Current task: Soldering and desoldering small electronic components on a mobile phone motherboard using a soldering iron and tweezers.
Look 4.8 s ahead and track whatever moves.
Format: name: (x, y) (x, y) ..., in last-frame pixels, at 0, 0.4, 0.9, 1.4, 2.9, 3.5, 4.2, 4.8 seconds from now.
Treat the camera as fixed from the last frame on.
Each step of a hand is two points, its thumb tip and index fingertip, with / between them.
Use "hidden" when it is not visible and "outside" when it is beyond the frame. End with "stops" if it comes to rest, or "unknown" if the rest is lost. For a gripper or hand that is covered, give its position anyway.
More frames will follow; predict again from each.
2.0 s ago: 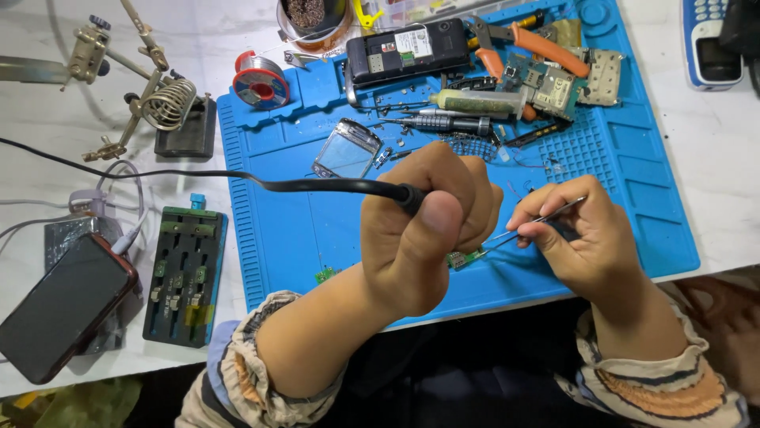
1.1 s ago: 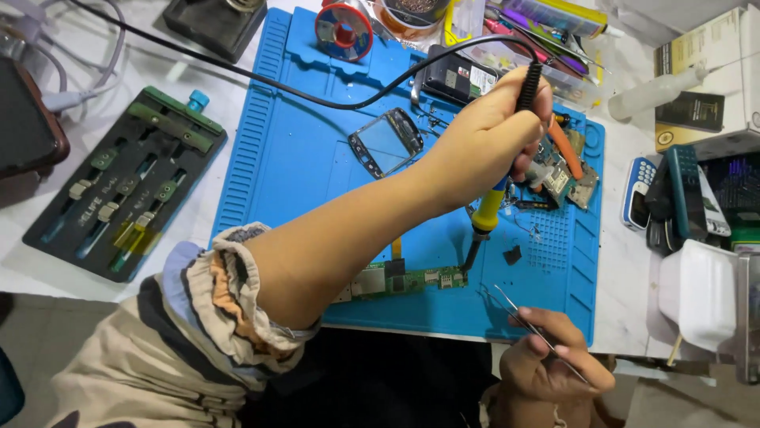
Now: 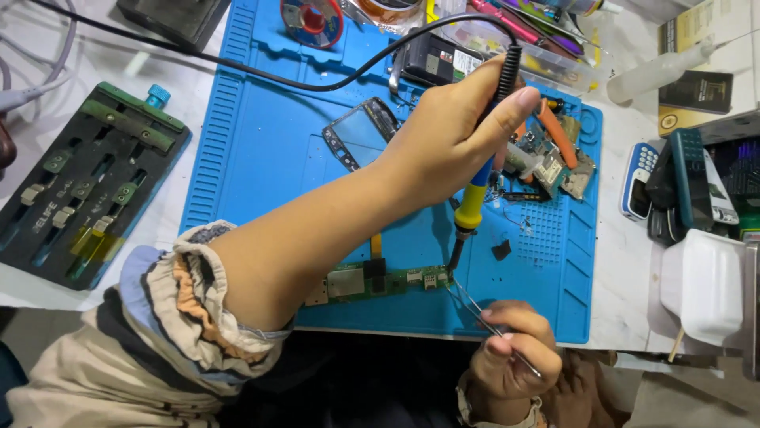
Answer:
blue and yellow soldering iron: (482, 175) (511, 191) (517, 189) (529, 199) (465, 190) (492, 204) (476, 176) (473, 176)
metal tweezers: (495, 331) (499, 330) (496, 339) (508, 346) (552, 355) (532, 341) (494, 317) (479, 311)
left hand: (529, 103)/(522, 67) (560, 136)/(526, 139) (549, 117)/(530, 126) (562, 126)/(546, 136) (475, 115)/(463, 125) (503, 131)/(493, 137) (506, 99)/(497, 121) (507, 95)/(497, 114)
right hand: (497, 339)/(511, 342) (511, 358)/(516, 353) (499, 358)/(515, 361) (508, 364)/(523, 366) (560, 349)/(556, 345) (532, 342)/(555, 348) (497, 321)/(523, 332) (485, 331)/(501, 345)

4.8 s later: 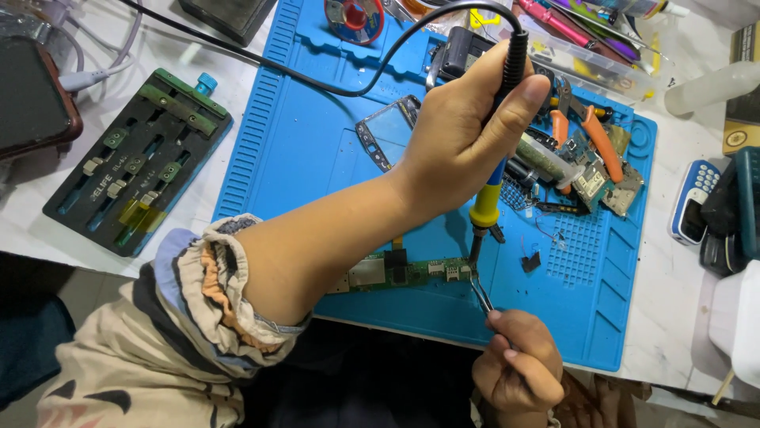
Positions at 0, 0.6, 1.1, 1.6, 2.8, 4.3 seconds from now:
blue and yellow soldering iron: (495, 174) (491, 178) (489, 168) (486, 173) (486, 160) (495, 167)
left hand: (537, 90)/(527, 111) (533, 93)/(531, 113) (529, 91)/(521, 98) (520, 96)/(515, 111) (520, 83)/(496, 97) (526, 75)/(519, 101)

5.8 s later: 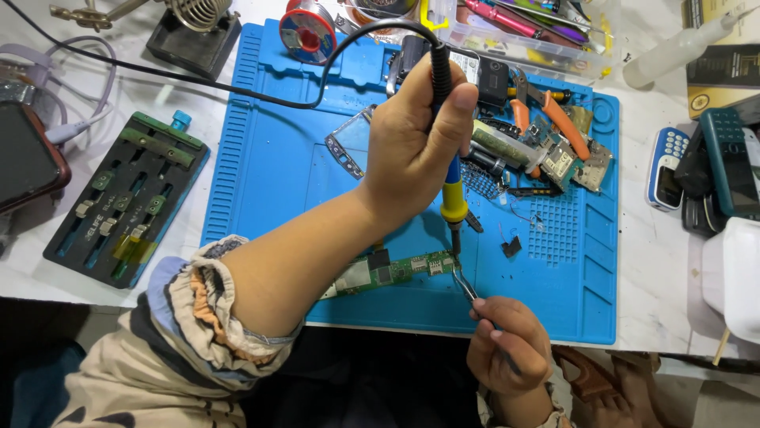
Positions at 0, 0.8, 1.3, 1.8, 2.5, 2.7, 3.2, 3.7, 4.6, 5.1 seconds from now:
blue and yellow soldering iron: (452, 169) (467, 183) (473, 176) (472, 161) (472, 175) (455, 173) (433, 187) (406, 133) (408, 137) (419, 138)
metal tweezers: (483, 313) (474, 300) (476, 299) (503, 307) (553, 241) (484, 178) (454, 178) (472, 204) (481, 225) (486, 232)
small black plastic strip: (473, 221) (473, 221) (473, 221) (473, 221) (473, 221) (473, 221) (473, 221) (427, 195) (462, 256) (461, 256)
left hand: (464, 99)/(466, 110) (471, 112)/(466, 127) (489, 108)/(477, 120) (499, 119)/(487, 128) (524, 79)/(521, 109) (479, 72)/(487, 113) (459, 114)/(461, 131) (395, 50)/(417, 80) (404, 54)/(413, 79) (420, 62)/(422, 85)
right hand: (485, 326)/(500, 338) (479, 327)/(488, 335) (478, 329)/(484, 333) (507, 334)/(515, 348) (564, 248)/(564, 238) (506, 155)/(485, 157) (453, 150)/(446, 132) (423, 205)/(440, 203) (462, 249)/(473, 252) (473, 251)/(481, 259)

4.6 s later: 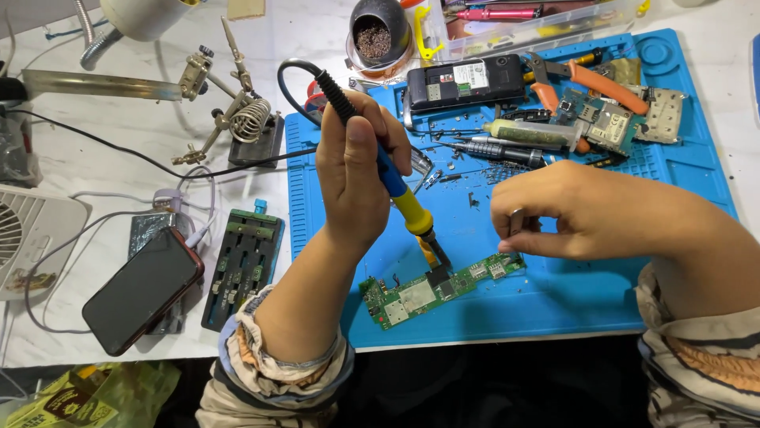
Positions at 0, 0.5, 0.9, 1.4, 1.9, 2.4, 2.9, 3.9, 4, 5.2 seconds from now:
blue and yellow soldering iron: (389, 178) (400, 176) (387, 172) (390, 172) (377, 172) (379, 171) (374, 175) (373, 180) (374, 182) (377, 185)
metal tweezers: (515, 222) (522, 228) (532, 223) (519, 223) (504, 210) (493, 206) (492, 208) (468, 218) (466, 216) (461, 242)
green phone motherboard: (441, 288) (441, 287) (439, 283) (435, 278) (432, 267) stops
left hand: (357, 124)/(384, 130) (372, 124)/(393, 131) (354, 119)/(379, 122) (356, 118)/(381, 121) (345, 120)/(369, 123) (350, 120)/(374, 126) (343, 124)/(366, 124) (358, 121)/(380, 124) (360, 122)/(382, 126) (374, 133)/(391, 140)
right hand: (502, 251)/(514, 251) (514, 250)/(525, 256) (519, 246)/(527, 254) (511, 239)/(525, 244) (487, 232)/(499, 226) (476, 228)/(480, 221) (480, 222)/(488, 219) (449, 225)/(456, 224) (451, 222)/(458, 221) (452, 255)/(465, 246)

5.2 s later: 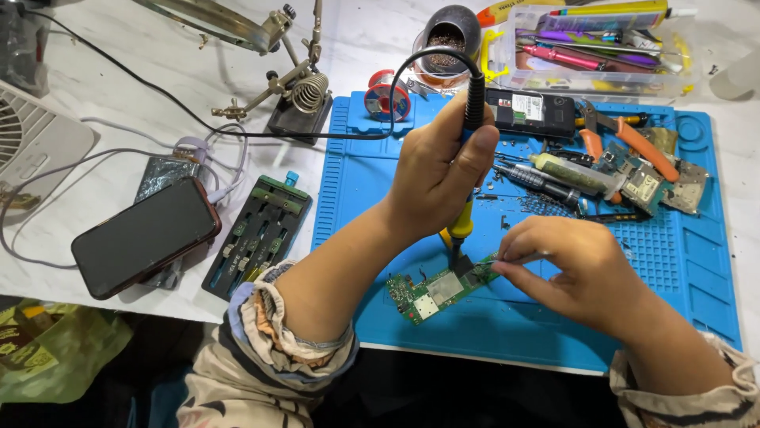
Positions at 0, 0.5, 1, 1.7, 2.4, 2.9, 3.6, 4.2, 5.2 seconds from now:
blue and yellow soldering iron: (467, 184) (455, 170) (458, 169) (455, 174) (454, 179) (447, 174) (440, 166) stops
metal tweezers: (508, 258) (497, 305) (499, 312) (494, 316) (496, 311) (495, 305) (500, 302) (498, 305) (495, 313)
left hand: (489, 133)/(489, 145) (482, 140)/(486, 144) (486, 137)/(483, 144) (483, 145)/(486, 146) (482, 152)/(480, 158) (478, 149)/(486, 123) (466, 138)/(464, 139) (473, 138)/(475, 131) (463, 128)/(477, 126)
right hand: (496, 269)/(511, 263) (478, 302)/(491, 308) (472, 314)/(485, 306) (473, 325)/(484, 310) (471, 320)/(492, 305) (467, 313)/(489, 298) (471, 306)/(492, 295) (475, 308)/(487, 298) (472, 321)/(488, 309)

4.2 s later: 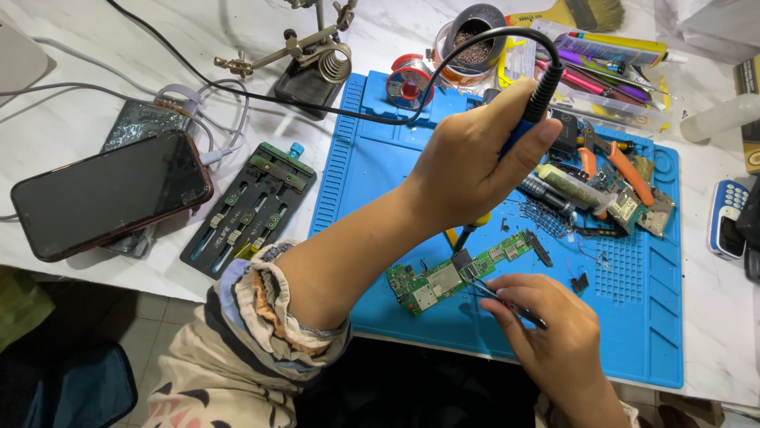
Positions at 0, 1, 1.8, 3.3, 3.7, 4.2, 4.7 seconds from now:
blue and yellow soldering iron: (501, 160) (500, 162) (518, 168) (521, 170) stops
metal tweezers: (507, 303) (500, 310) (515, 295) (498, 311) (497, 312) (532, 281) (508, 305)
left hand: (546, 134)/(534, 129) (544, 121)/(540, 124) (568, 152)/(553, 148) (569, 158)/(539, 156) (567, 158)/(537, 155) (568, 155)/(547, 156) (572, 161)/(556, 153)
right hand: (483, 305)/(498, 296) (475, 317)/(494, 307) (494, 299)/(507, 290) (472, 313)/(486, 299) (480, 312)/(492, 306) (511, 267)/(540, 276) (486, 289)/(510, 300)

